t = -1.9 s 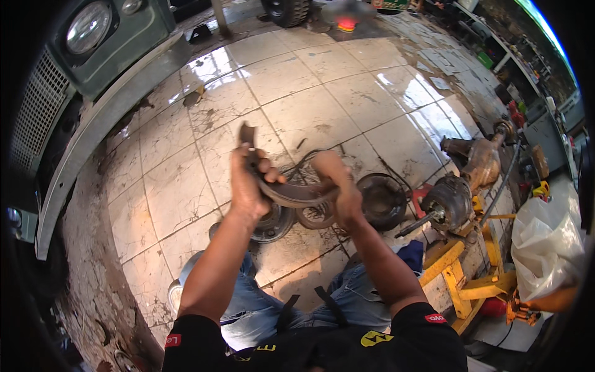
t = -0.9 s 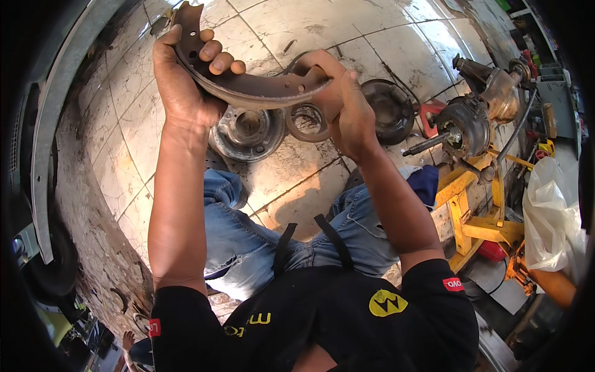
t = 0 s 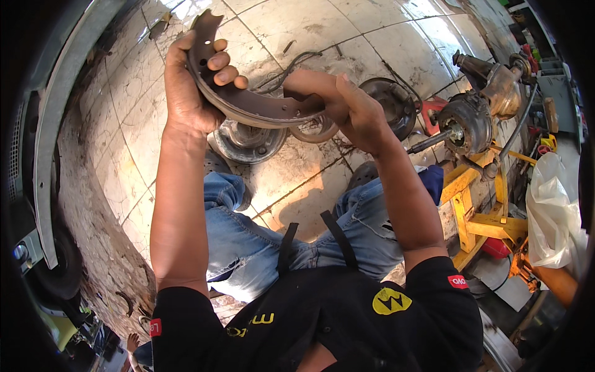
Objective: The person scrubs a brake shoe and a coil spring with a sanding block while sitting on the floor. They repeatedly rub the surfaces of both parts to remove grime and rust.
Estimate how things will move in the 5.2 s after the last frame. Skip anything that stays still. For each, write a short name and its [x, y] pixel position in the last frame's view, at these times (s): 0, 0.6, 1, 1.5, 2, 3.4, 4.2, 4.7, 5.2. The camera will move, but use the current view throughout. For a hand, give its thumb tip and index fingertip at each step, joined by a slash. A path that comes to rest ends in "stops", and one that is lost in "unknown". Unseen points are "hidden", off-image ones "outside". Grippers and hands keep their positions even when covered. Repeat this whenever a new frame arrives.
curved rusty brake shoe: [240, 105] [243, 94] [250, 118] [254, 130] [249, 133] [249, 73] [298, 89] [280, 65] [288, 103]
folded brown sandpaper: [309, 87] [342, 78] [328, 92] [302, 90] [285, 97] [305, 81] [331, 66] [329, 65] [307, 70]
left hand: [191, 37]/[222, 43] [171, 38]/[219, 34] [200, 66]/[242, 61] [237, 82]/[259, 75] [230, 74]/[249, 75] [269, 77]/[268, 77] [312, 110]/[296, 106] [291, 91]/[274, 90] [293, 124]/[278, 116]
right hand: [340, 75]/[298, 82] [369, 66]/[333, 60] [347, 76]/[311, 77] [299, 112]/[287, 90] [289, 107]/[276, 89] [324, 77]/[307, 78] [331, 86]/[321, 59] [334, 86]/[321, 60] [303, 100]/[293, 72]

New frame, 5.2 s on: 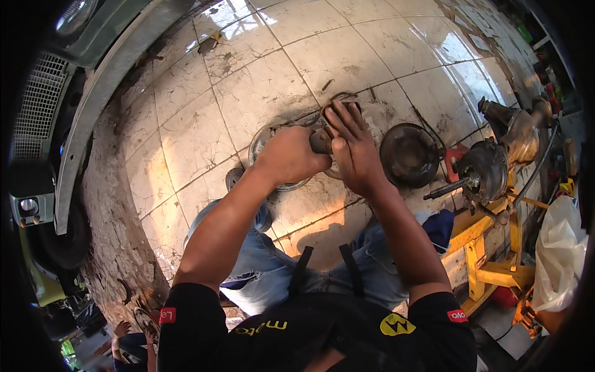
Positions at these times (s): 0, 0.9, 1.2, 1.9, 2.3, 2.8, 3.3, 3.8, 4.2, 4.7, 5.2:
curved rusty brake shoe: [321, 140] [326, 152] [321, 144] [323, 141] [323, 131] [317, 135] [324, 141] [317, 132] [311, 143] [309, 146] [306, 140]
folded brown sandpaper: [340, 113] [341, 120] [338, 118] [343, 115] [345, 110] [341, 113] [344, 112] [343, 118] [332, 134] stops
left hand: [324, 159]/[311, 151] [331, 170]/[316, 165] [327, 161]/[313, 155] [334, 159]/[316, 152] [331, 150]/[314, 137] [327, 150]/[311, 144] [324, 162]/[312, 152] [320, 156]/[311, 147] [309, 167]/[303, 156] [310, 168]/[297, 162] [308, 164]/[298, 161]
right hand: [334, 140]/[329, 113] [337, 149]/[328, 122] [335, 154]/[327, 122] [333, 153]/[333, 119] [335, 149]/[334, 115] [333, 147]/[331, 113] [344, 126]/[337, 105] [342, 135]/[341, 114] [338, 154]/[326, 127] [334, 161]/[315, 133] [336, 157]/[322, 125]

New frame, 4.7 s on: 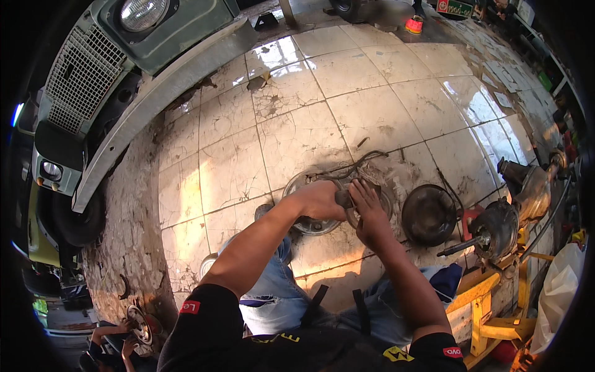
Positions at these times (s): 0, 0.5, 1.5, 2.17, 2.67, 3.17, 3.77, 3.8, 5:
curved rusty brake shoe: [343, 198] [341, 193] [345, 209] [363, 201] [350, 198] [347, 205] [342, 193] [342, 194] [349, 192]
folded brown sandpaper: [363, 191] [363, 188] [367, 200] [386, 190] [373, 195] [369, 195] [366, 193] [366, 194] [383, 181]
left hand: [342, 217]/[330, 211] [339, 213]/[331, 210] [339, 224]/[330, 217] [354, 220]/[346, 211] [348, 216]/[340, 207] [340, 221]/[334, 211] [344, 212]/[339, 204] stops
right hand: [362, 214]/[350, 188] [364, 210]/[356, 181] [363, 220]/[361, 192] [374, 211]/[378, 181] [369, 215]/[365, 185] [365, 216]/[359, 187] [362, 210]/[360, 181] [360, 212]/[358, 184] [373, 195]/[378, 169]

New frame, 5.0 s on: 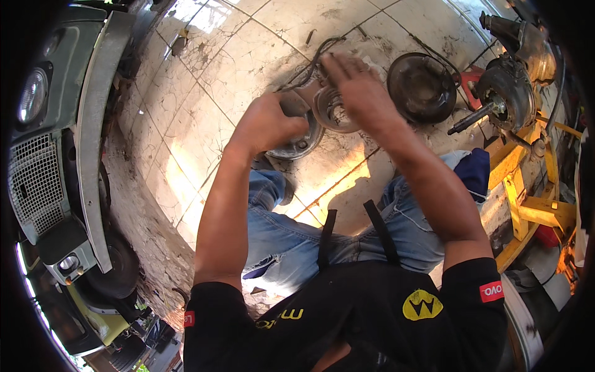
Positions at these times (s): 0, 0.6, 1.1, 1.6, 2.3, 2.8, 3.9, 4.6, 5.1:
curved rusty brake shoe: [299, 99] [302, 100] [305, 101] [307, 79] [245, 109] [259, 107] [269, 98] [262, 93] [269, 91]
folded brown sandpaper: [340, 67] [335, 60] [338, 61] [375, 61] [350, 41] [284, 91] [290, 114] [280, 113] [303, 86]
left hand: [303, 124]/[294, 118] [304, 123]/[294, 114] [307, 118]/[299, 87] [305, 102]/[262, 37] [167, 72]/[194, 76] [234, 62]/[242, 67] [271, 69]/[269, 69] [231, 74]/[261, 64] [237, 68]/[271, 55]
right hand: [337, 89]/[327, 56] [337, 90]/[321, 52] [336, 80]/[331, 73] [359, 59]/[345, 57] [344, 47]/[333, 43] [280, 140]/[273, 93] [285, 148]/[272, 89] [283, 142]/[279, 93] [297, 106]/[296, 95]

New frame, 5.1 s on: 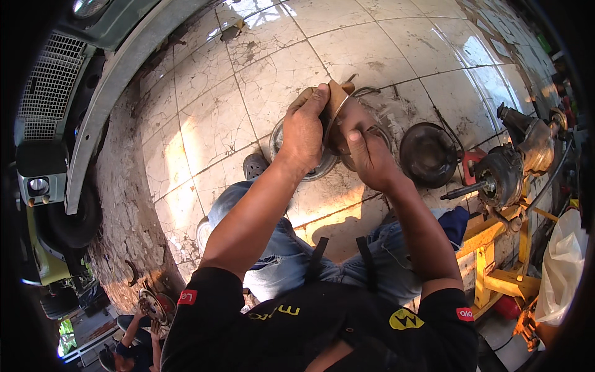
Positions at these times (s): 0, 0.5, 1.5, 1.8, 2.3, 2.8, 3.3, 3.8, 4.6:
curved rusty brake shoe: [332, 113] [321, 110] [315, 119] [308, 129] [309, 127] [312, 127] [313, 123] [307, 127] [308, 126]
folded brown sandpaper: [353, 121] [337, 133] [342, 112] [348, 106] [356, 105] [334, 118] [332, 116] [342, 109] [337, 119]
left hand: [317, 84]/[344, 86] [305, 82]/[328, 81] [284, 83]/[295, 80] [277, 84]/[293, 80] [280, 82]/[292, 78] [293, 87]/[303, 89] [293, 83]/[303, 92] [280, 80]/[296, 81] [288, 81]/[300, 85]
right hand: [346, 135]/[341, 126] [337, 155]/[336, 122] [331, 149]/[330, 109] [337, 138]/[337, 103] [346, 136]/[349, 98] [323, 151]/[327, 115] [328, 155]/[325, 118] [340, 142]/[341, 108] [341, 152]/[333, 113]

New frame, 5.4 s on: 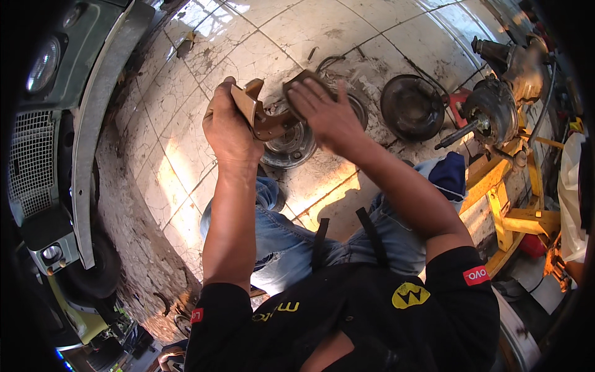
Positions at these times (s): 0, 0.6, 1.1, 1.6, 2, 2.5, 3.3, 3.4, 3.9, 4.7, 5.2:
curved rusty brake shoe: [262, 121] [265, 117] [262, 115] [260, 113] [260, 117] [262, 119] [278, 114] [277, 117] [269, 107] [273, 111] [271, 105]
folded brown sandpaper: [304, 90] [293, 101] [277, 107] [286, 98] [277, 111] [295, 95] [308, 91] [307, 90] [291, 96] [293, 105] [293, 95]
left hand: [226, 80]/[241, 78] [234, 80]/[246, 88] [231, 81]/[245, 80] [227, 79]/[242, 79] [226, 86]/[239, 82] [231, 84]/[245, 91] [241, 83]/[261, 91] [237, 83]/[258, 89] [232, 78]/[255, 88] [240, 84]/[260, 100] [236, 76]/[258, 86]
right hand: [318, 118]/[290, 87] [304, 141]/[284, 100] [293, 153]/[264, 104] [297, 142]/[271, 101] [286, 162]/[262, 108] [299, 133]/[283, 102] [315, 119]/[302, 96] [314, 118]/[299, 94] [306, 141]/[286, 96] [302, 151]/[280, 106] [312, 140]/[289, 96]

